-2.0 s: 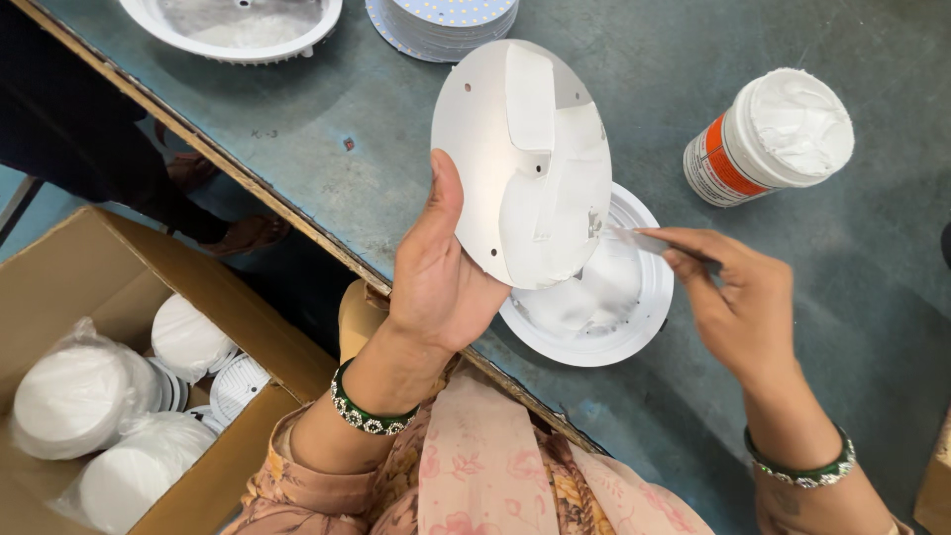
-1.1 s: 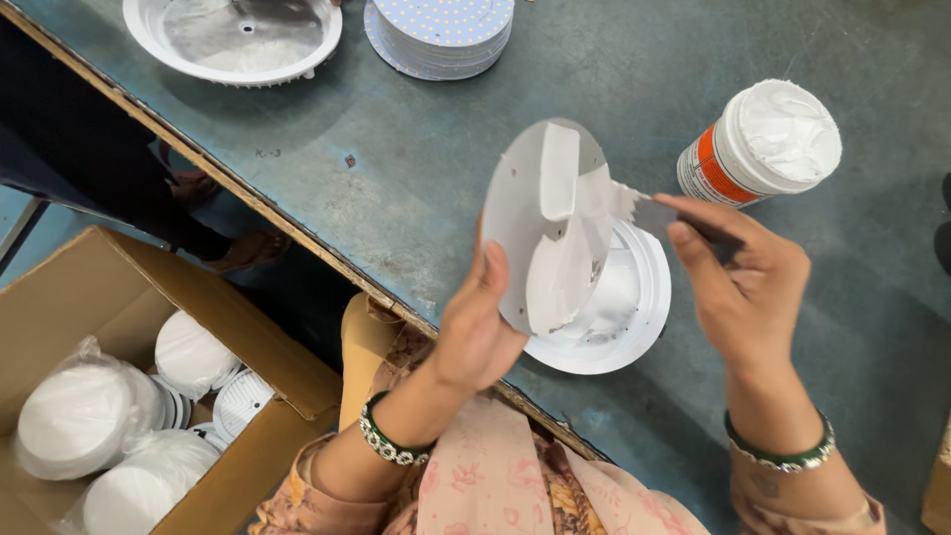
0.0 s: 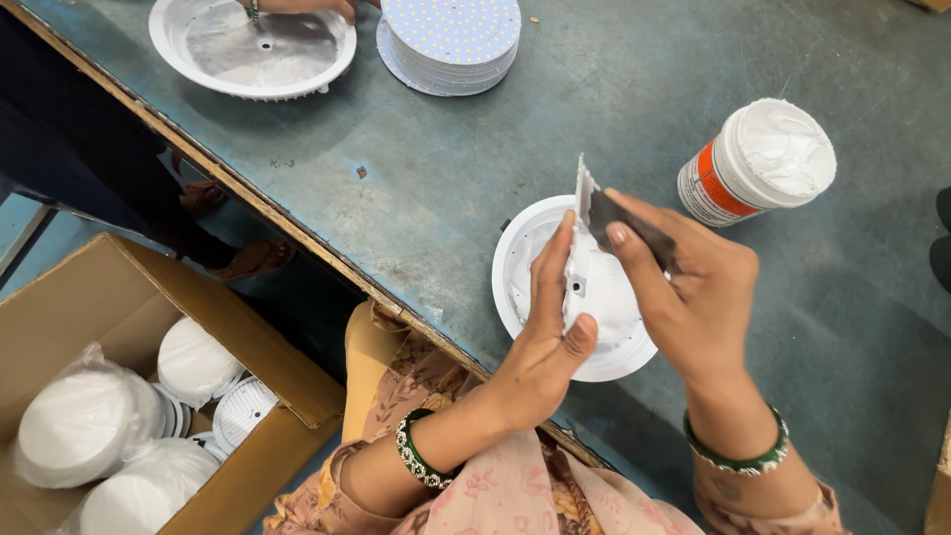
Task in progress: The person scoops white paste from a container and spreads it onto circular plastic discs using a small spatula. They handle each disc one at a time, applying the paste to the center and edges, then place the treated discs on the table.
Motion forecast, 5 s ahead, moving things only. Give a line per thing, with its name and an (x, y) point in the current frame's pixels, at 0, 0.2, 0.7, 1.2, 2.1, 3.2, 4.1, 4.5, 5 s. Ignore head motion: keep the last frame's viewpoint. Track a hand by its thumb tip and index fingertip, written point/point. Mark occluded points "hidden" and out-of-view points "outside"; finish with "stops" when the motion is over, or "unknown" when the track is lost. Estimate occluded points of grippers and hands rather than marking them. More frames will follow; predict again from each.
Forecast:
round LED board with metal back: (580, 250) (578, 258) (586, 268) (572, 254) (559, 257) (558, 257) (552, 258) (551, 252) (551, 249)
small flat metal spatula: (627, 227) (787, 215) (598, 220) (668, 216) (590, 246) (596, 226) (642, 225) (597, 222) (557, 219)
left hand: (583, 319)/(564, 219) (527, 268)/(555, 208) (532, 272)/(567, 220) (505, 255)/(555, 211) (508, 251)/(538, 195) (516, 258)/(541, 193) (515, 260)/(538, 194) (503, 250)/(530, 186) (504, 239)/(532, 179)
right hand: (618, 230)/(623, 197) (764, 214)/(780, 189) (607, 268)/(594, 237) (670, 224)/(669, 199) (608, 250)/(590, 222) (597, 229)/(593, 205) (651, 223)/(646, 210) (595, 227)/(584, 202) (577, 236)/(566, 209)

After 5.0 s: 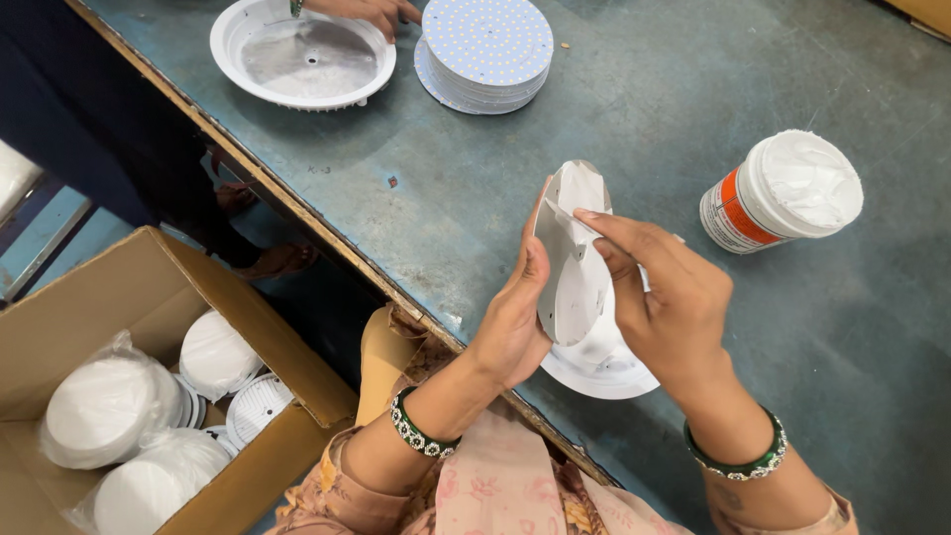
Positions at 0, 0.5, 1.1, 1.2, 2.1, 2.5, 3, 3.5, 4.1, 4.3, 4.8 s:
round LED board with metal back: (572, 253) (558, 246) (543, 244) (543, 244) (551, 237) (559, 244) (565, 239) (559, 243) stops
small flat metal spatula: (580, 223) (546, 246) (536, 283) (539, 285) (598, 279) (556, 244) (584, 209) (573, 200) (556, 219) (591, 191) (557, 234)
left hand: (527, 240)/(556, 185) (496, 222)/(543, 175) (462, 211)/(542, 180) (463, 212)/(543, 185) (490, 218)/(559, 196) (500, 229)/(558, 197) (502, 222)/(568, 199) (492, 227)/(562, 208) (496, 225)/(545, 185) (493, 227)/(548, 188) (504, 224)/(544, 179)
right hand: (599, 241)/(589, 214) (570, 278)/(556, 252) (568, 303)/(555, 295) (573, 306)/(558, 296) (636, 310)/(619, 283) (586, 269)/(565, 243) (621, 232)/(597, 206) (606, 235)/(587, 210) (598, 244)/(574, 219) (631, 218)/(600, 187) (594, 255)/(569, 224)

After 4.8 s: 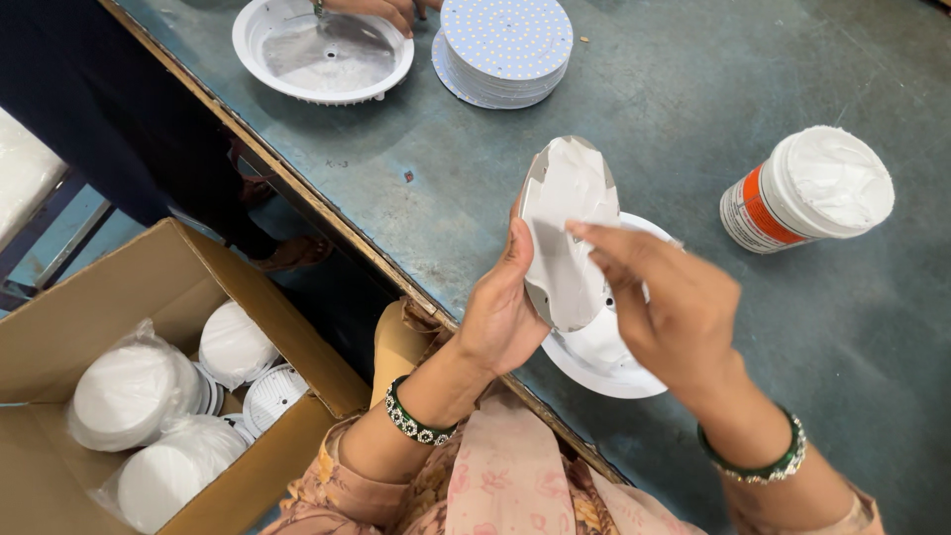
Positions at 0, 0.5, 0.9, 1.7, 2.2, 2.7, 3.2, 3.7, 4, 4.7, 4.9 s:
round LED board with metal back: (569, 233) (561, 235) (572, 239) (571, 237) (568, 239) (580, 236) (662, 283) (620, 296) (633, 297) (626, 293) (626, 292)
small flat metal spatula: (568, 230) (545, 286) (561, 290) (606, 295) (598, 262) (651, 265) (854, 318) (815, 345) (824, 350) (741, 349) (738, 352)
left hand: (513, 220)/(555, 174) (482, 212)/(554, 178) (505, 209)/(587, 195) (493, 208)/(576, 194) (497, 218)/(577, 204) (505, 210)/(588, 202) (651, 341)/(694, 297) (629, 394)/(645, 340) (651, 318)/(660, 281) (554, 264)/(544, 228) (551, 260)/(543, 229)
right hand: (606, 252)/(580, 221) (580, 311)/(560, 295) (603, 310)/(577, 300) (644, 321)/(630, 305) (631, 297)/(612, 268) (688, 308)/(680, 284) (866, 319)/(870, 306) (823, 353)/(824, 342) (858, 356)/(842, 343) (770, 355)/(761, 346) (767, 355)/(757, 339)

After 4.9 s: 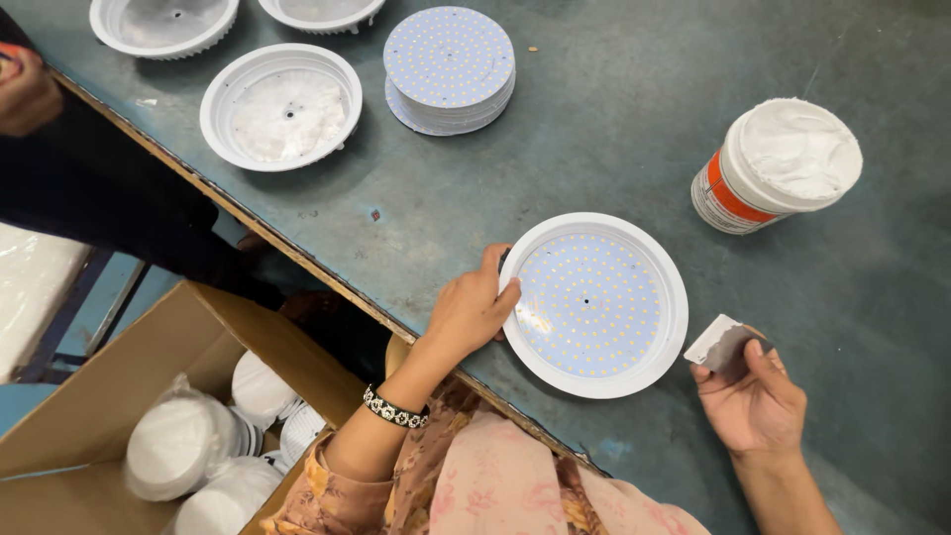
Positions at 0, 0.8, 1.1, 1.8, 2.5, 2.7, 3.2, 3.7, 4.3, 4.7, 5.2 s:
round LED board with metal back: (590, 303) (608, 60) stops
small flat metal spatula: (727, 346) (750, 345) (742, 343) (863, 178) (814, 153) (831, 147) (891, 149) (902, 177) (557, 258) (590, 257) (634, 280)
white round lamp housing: (593, 305) (611, 56) stops
white round lamp housing: hidden (259, 62) (259, 95) (270, 88) (526, 274) (577, 298) (606, 299) (600, 287) (593, 291) stops
left hand: (514, 280)/(505, 249) (551, 124)/(547, 105) (326, 129)/(302, 101) (326, 126)/(319, 115) (508, 366)/(528, 342) (541, 384)/(565, 366) (574, 399)/(587, 366) (533, 278)/(523, 241) (532, 245)/(535, 236) stops
right hand: (757, 346)/(745, 331) (785, 349)/(774, 340) (768, 351)/(762, 341) (877, 188)/(867, 169) (841, 149)/(818, 142) (831, 151)/(821, 135) (903, 137)/(886, 129) (913, 158)/(900, 156) (586, 278)/(551, 261) (630, 283)/(590, 270) (679, 312)/(634, 291)

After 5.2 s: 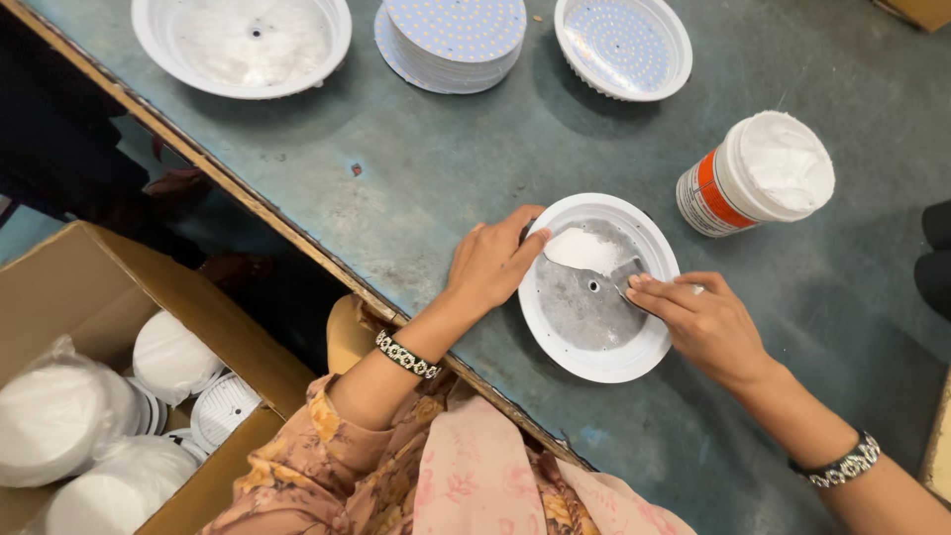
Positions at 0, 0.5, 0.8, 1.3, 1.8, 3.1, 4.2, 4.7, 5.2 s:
small flat metal spatula: (632, 281) (579, 233) (566, 253) (568, 296) (573, 327) (617, 236) (639, 256) (591, 277) (553, 291)
right hand: (669, 315)/(633, 291) (591, 246)/(583, 232) (583, 263)/(567, 247) (589, 319)/(569, 299) (621, 362)/(574, 340) (638, 254)/(618, 239) (650, 272)/(632, 251) (602, 284)/(583, 267) (581, 312)/(554, 293)

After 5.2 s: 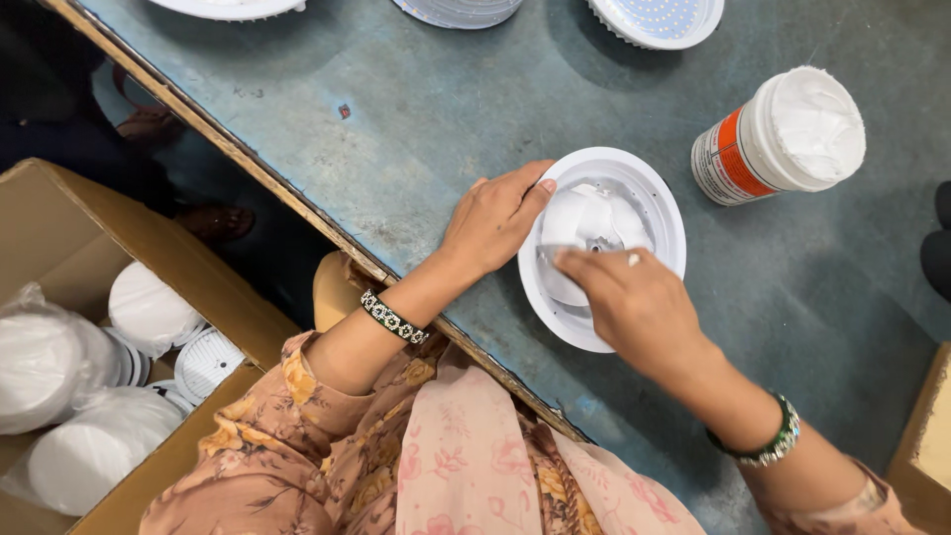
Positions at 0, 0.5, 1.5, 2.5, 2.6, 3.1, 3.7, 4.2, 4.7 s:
small flat metal spatula: (560, 257) (575, 256) (606, 241) (639, 235) (624, 241) (677, 247) (619, 254) (613, 229) (625, 219)
white round lamp housing: (602, 250) (604, 249) (600, 248) (603, 248) (600, 248) (594, 230) (579, 250) stops
left hand: (549, 184)/(561, 168) (550, 181)/(561, 167) (547, 182)/(556, 171) (550, 181)/(555, 165) (547, 181)/(555, 169) (522, 176)/(525, 156) (521, 209)/(515, 178) stops
right hand: (588, 280)/(561, 259) (610, 273)/(579, 256) (630, 267)/(610, 241) (656, 251)/(645, 235) (641, 262)/(631, 245) (693, 263)/(690, 240) (628, 282)/(611, 260) (635, 251)/(614, 230) (645, 244)/(630, 217)

